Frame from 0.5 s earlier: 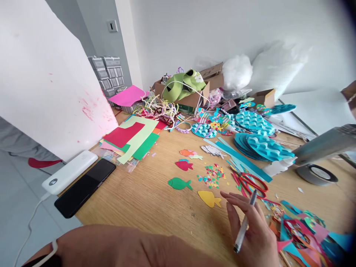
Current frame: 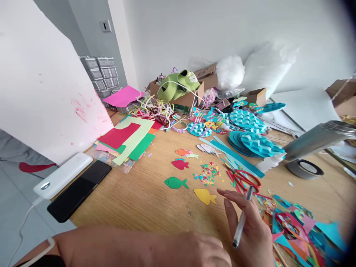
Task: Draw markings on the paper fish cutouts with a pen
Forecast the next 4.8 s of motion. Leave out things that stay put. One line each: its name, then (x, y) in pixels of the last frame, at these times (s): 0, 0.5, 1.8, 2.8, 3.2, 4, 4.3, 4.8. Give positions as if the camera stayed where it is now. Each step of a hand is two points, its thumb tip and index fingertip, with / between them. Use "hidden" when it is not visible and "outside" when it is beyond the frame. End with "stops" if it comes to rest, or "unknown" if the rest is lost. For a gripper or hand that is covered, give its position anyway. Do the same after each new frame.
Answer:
clear pen with black tip: (243, 217) (245, 218) hidden (236, 213) (235, 214) stops
yellow paper fish: (204, 196) (204, 196) (209, 203) stops

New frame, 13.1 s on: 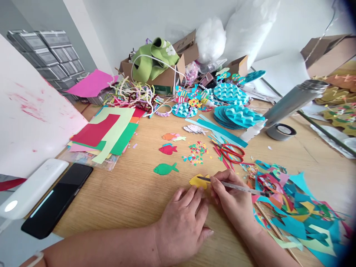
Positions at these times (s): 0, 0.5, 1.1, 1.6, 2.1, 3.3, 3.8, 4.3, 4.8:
clear pen with black tip: (231, 185) (222, 183) (220, 183) (223, 182) stops
right hand: (209, 177)/(215, 184) (201, 178)/(207, 185) (200, 178)/(207, 186) (202, 177)/(208, 185) (206, 175)/(211, 183) (201, 176)/(208, 182) stops

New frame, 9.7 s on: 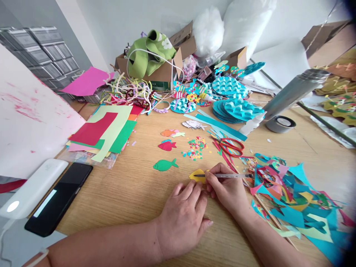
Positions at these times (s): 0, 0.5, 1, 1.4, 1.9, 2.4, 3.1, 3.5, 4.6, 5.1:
right hand: (202, 170)/(210, 178) (201, 171)/(210, 178) (202, 173)/(210, 178) (202, 174)/(210, 179) (203, 175)/(211, 179) (202, 174)/(210, 179) (202, 174)/(210, 179) (203, 174)/(210, 180) (203, 176)/(210, 181) (204, 177)/(211, 181)

